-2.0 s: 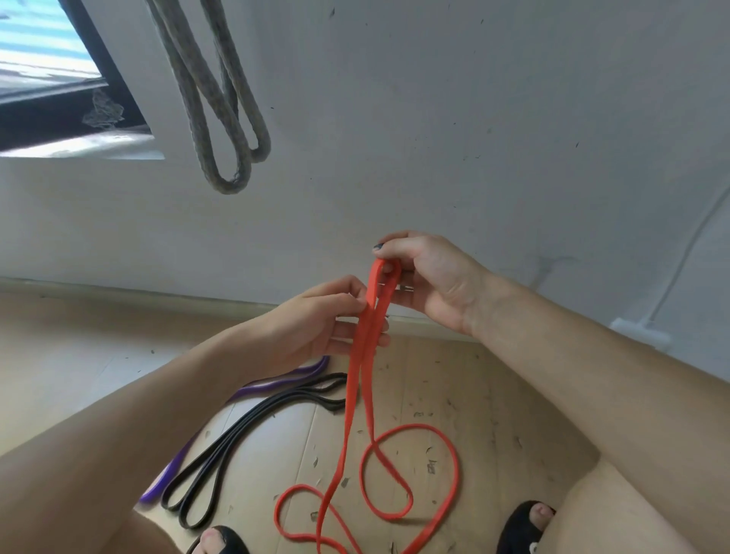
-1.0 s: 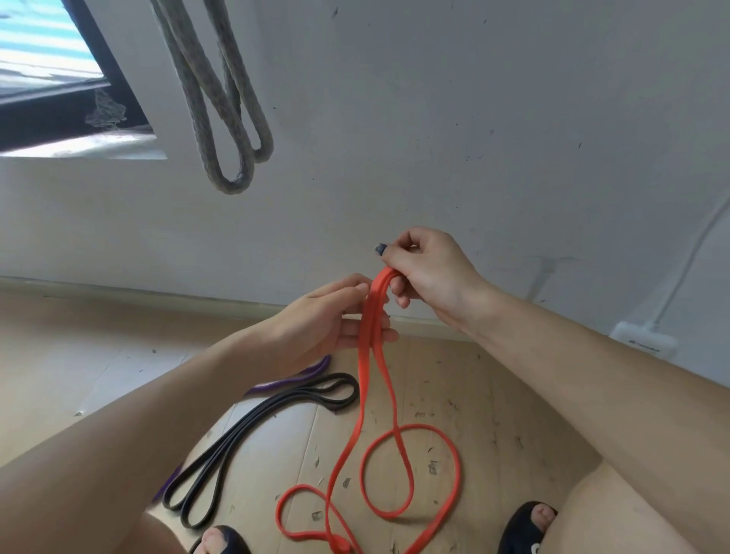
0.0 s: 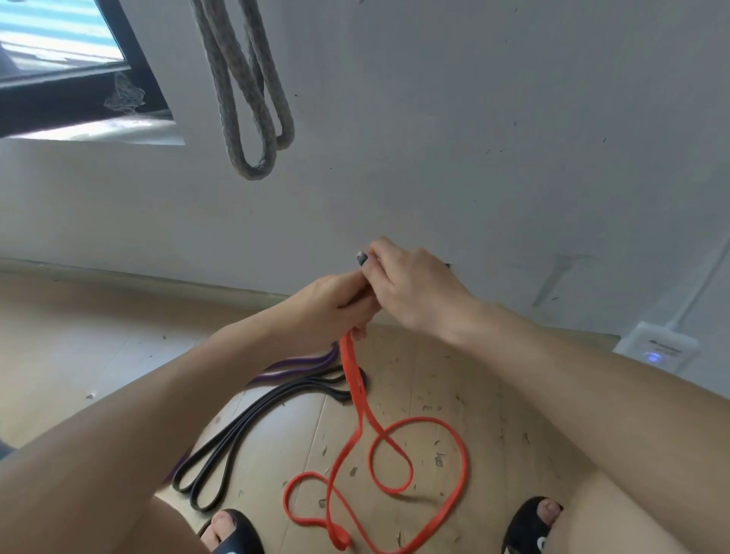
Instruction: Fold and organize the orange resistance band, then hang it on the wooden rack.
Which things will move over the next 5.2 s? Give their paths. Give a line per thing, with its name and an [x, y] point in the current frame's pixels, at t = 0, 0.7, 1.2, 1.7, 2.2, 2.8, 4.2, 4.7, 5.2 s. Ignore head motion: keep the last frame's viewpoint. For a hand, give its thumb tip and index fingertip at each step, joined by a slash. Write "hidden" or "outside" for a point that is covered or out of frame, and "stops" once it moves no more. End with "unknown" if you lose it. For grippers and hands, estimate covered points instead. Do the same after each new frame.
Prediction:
orange resistance band: [362, 409] [330, 414] [335, 402] [339, 394] [355, 394] [343, 379] [340, 360] [356, 360] [346, 356]
left hand: [374, 297]/[370, 314] [381, 298]/[368, 321] [377, 310]/[369, 319] [369, 304]/[359, 311] [376, 298]/[369, 310] [374, 313]/[362, 324] [369, 327]/[354, 337] [378, 319]/[373, 326] [367, 308]/[367, 323]
right hand: [362, 255]/[372, 276] [365, 254]/[358, 269] [371, 285]/[379, 296] [386, 306]/[377, 298] [380, 284]/[386, 296] [409, 269]/[417, 298] [413, 249]/[426, 286] [380, 282]/[413, 304] [382, 276]/[405, 304]

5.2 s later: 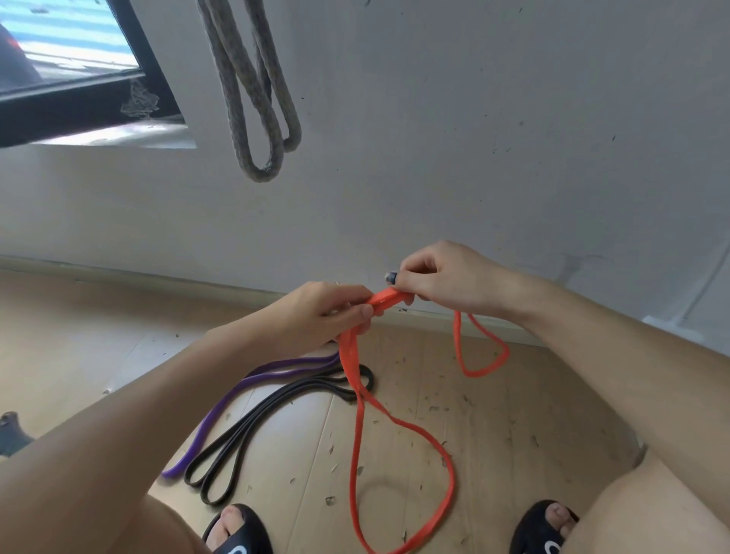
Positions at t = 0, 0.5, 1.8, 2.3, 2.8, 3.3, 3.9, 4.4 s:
orange resistance band: [350, 354] [352, 348] [366, 293] [384, 292] [378, 301] [385, 297] [394, 304] [395, 299]
left hand: [370, 307]/[371, 322] [370, 314]/[371, 321] [354, 310]/[354, 315] [380, 298]/[378, 308] [364, 324]/[364, 323] [379, 310]/[383, 306] [391, 311]/[389, 312] [382, 312]/[386, 313]
right hand: [386, 275]/[409, 304] [389, 279]/[416, 305] [450, 246]/[463, 267] [392, 265]/[392, 322] [395, 274]/[422, 298] [385, 278]/[409, 311] [390, 288]/[413, 314] [392, 278]/[412, 310]

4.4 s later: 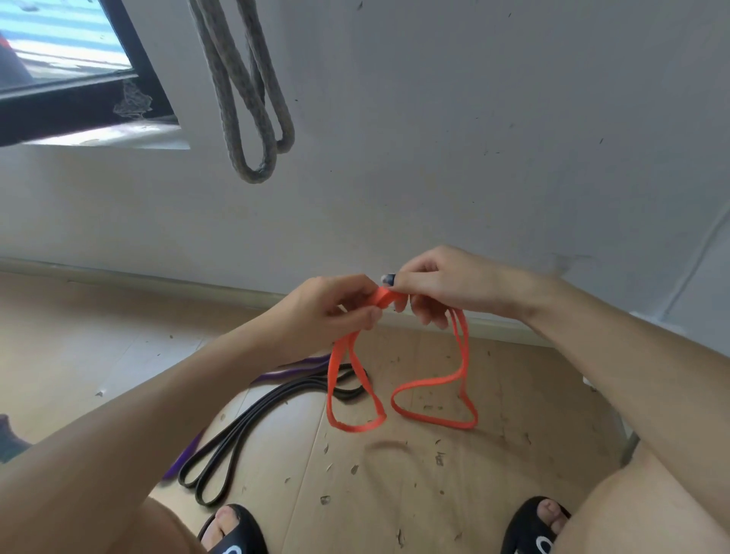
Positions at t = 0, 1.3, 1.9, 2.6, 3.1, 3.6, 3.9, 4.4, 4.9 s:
orange resistance band: [388, 298] [389, 306] [395, 289] [400, 293] [399, 291] [387, 299] [390, 292] [404, 287] [391, 305]
left hand: [375, 311]/[379, 313] [371, 330]/[365, 322] [368, 307]/[364, 318] [373, 300]/[371, 314] [371, 323]/[379, 315] [372, 314]/[365, 304] [375, 313]/[369, 306] [370, 301]/[372, 300] [372, 299]/[369, 292]
right hand: [384, 278]/[404, 310] [380, 286]/[405, 309] [391, 267]/[419, 293] [383, 268]/[408, 305] [394, 270]/[419, 296] [391, 282]/[413, 309] [393, 277]/[408, 308] [414, 275]/[417, 301] [392, 292]/[405, 307]

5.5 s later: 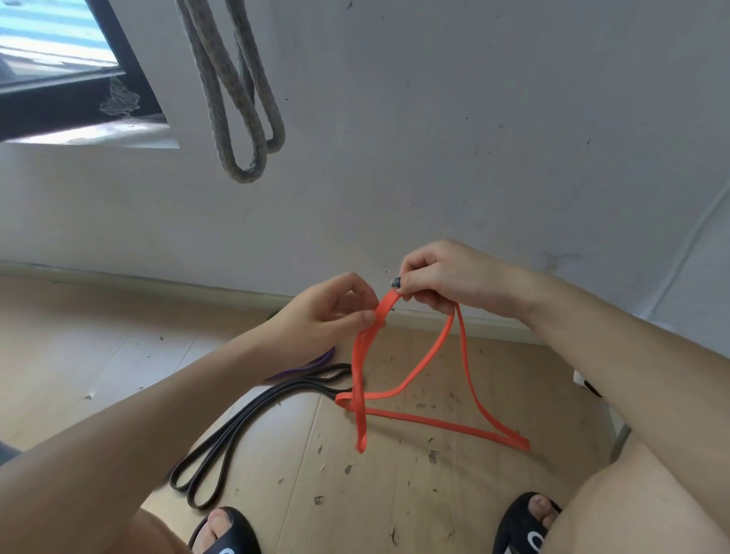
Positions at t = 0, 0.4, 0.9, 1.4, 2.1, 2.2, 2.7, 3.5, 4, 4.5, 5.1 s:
orange resistance band: [391, 299] [399, 276] [401, 285] [400, 278] [419, 268] [419, 268] [414, 271] [417, 280] [436, 317] [399, 305] [402, 304]
left hand: [368, 312]/[369, 312] [380, 314]/[368, 312] [378, 303]/[381, 321] [387, 314]/[370, 318] [370, 288]/[377, 308] [366, 287]/[380, 306] [364, 286]/[381, 309] [362, 295]/[370, 303] [379, 301]/[382, 311] [359, 321]/[368, 326] [354, 325]/[352, 338]
right hand: [398, 289]/[409, 302] [409, 265]/[425, 276] [413, 274]/[421, 285] [410, 269]/[424, 279] [432, 261]/[438, 272] [432, 261]/[437, 271] [423, 265]/[432, 275] [428, 271]/[437, 284] [385, 302]/[392, 323] [407, 296]/[412, 313] [401, 292]/[419, 310]

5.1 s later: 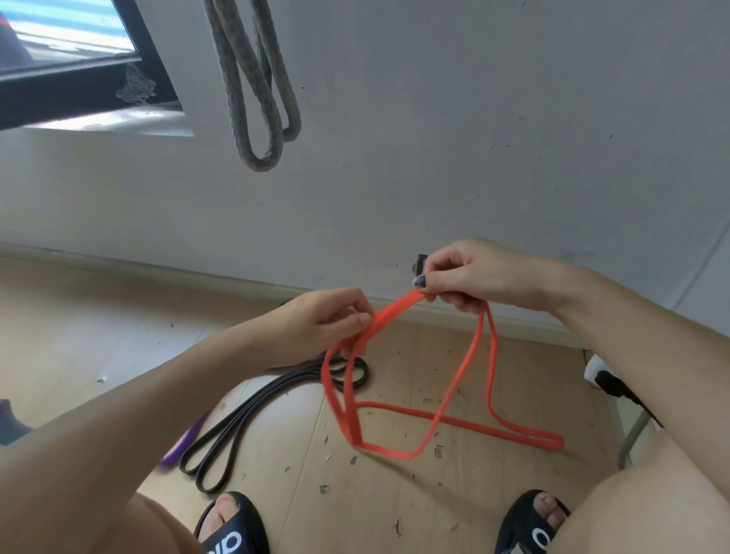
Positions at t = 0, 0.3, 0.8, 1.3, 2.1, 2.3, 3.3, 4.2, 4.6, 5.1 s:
orange resistance band: [416, 297] [412, 289] [432, 265] [455, 256] [422, 284] [430, 272] [453, 265] [437, 273] [459, 337] [419, 286]
left hand: [367, 316]/[364, 329] [387, 314]/[383, 313] [360, 316]/[360, 343] [329, 363]/[337, 369] [388, 314]/[385, 329] [361, 310]/[362, 342] [287, 290]/[298, 293] [291, 330]/[295, 333] [411, 338]/[410, 308] [363, 278]/[354, 295]
right hand: [415, 285]/[433, 303] [414, 275]/[432, 294] [434, 253]/[445, 275] [458, 246]/[462, 265] [426, 271]/[437, 291] [430, 261]/[443, 282] [465, 255]/[470, 274] [444, 265]/[450, 282] [382, 299]/[399, 315] [397, 308]/[411, 309]

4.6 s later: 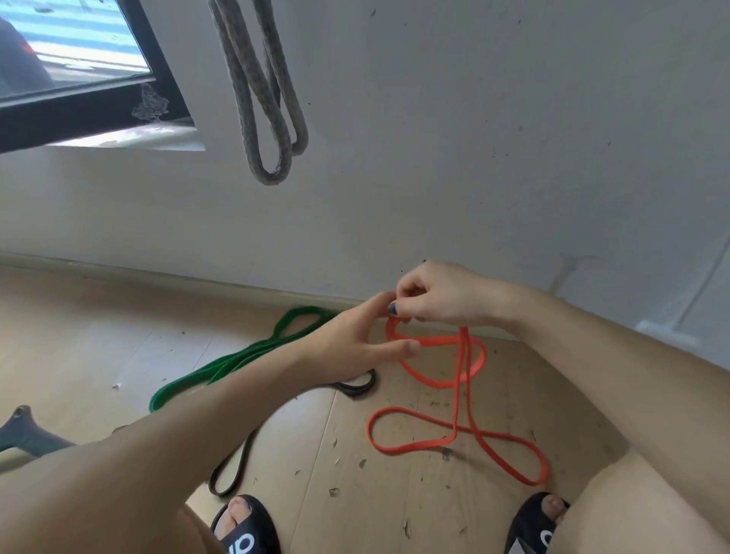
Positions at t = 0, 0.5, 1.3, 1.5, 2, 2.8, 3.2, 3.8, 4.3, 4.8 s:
orange resistance band: [463, 342] [423, 293] [430, 375] [406, 307] [394, 285] [392, 276] [389, 249] [392, 272] [380, 261] [382, 256]
left hand: [417, 343]/[415, 313] [370, 286]/[361, 302] [379, 337]/[374, 337] [370, 306]/[367, 312] [360, 344]/[349, 328] [378, 346]/[379, 334] [389, 296]/[397, 277] [368, 285]/[367, 297] [368, 307]/[364, 316] [372, 307]/[364, 321]
right hand: [388, 306]/[404, 321] [403, 314]/[416, 315] [388, 331]/[391, 343] [403, 325]/[403, 328] [380, 300]/[395, 305] [387, 289]/[400, 302] [376, 262]/[381, 275] [403, 293]/[405, 287] [373, 276]/[375, 273] [363, 271]/[365, 259]

